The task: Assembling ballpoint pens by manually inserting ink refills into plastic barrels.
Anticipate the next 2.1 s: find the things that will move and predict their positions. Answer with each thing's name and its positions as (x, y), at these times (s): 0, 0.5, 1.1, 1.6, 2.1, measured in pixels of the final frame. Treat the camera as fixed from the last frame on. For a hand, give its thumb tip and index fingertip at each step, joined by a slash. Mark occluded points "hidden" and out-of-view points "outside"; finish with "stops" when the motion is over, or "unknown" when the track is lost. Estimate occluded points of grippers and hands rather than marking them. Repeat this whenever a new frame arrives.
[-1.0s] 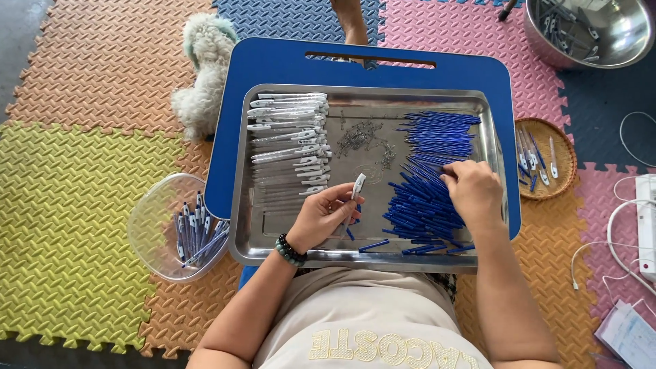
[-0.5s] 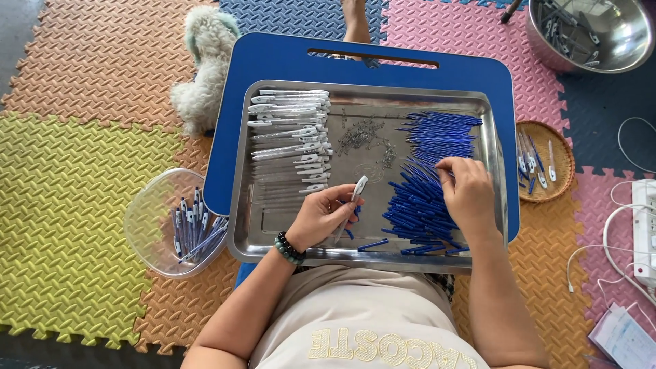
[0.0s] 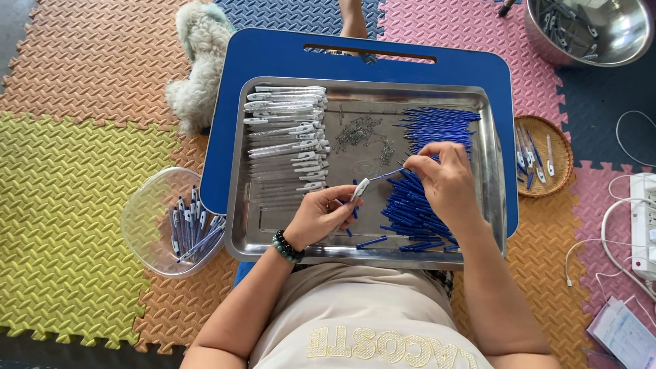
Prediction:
short blue pen plunger: hidden hidden (368, 167) (374, 171) (368, 185)
left hand: (351, 206)/(358, 188) (344, 196)/(348, 178) stops
right hand: (410, 162)/(406, 164) (369, 155)/(362, 146) (369, 172)/(365, 166) (373, 174)/(367, 167) (371, 178)/(366, 178)

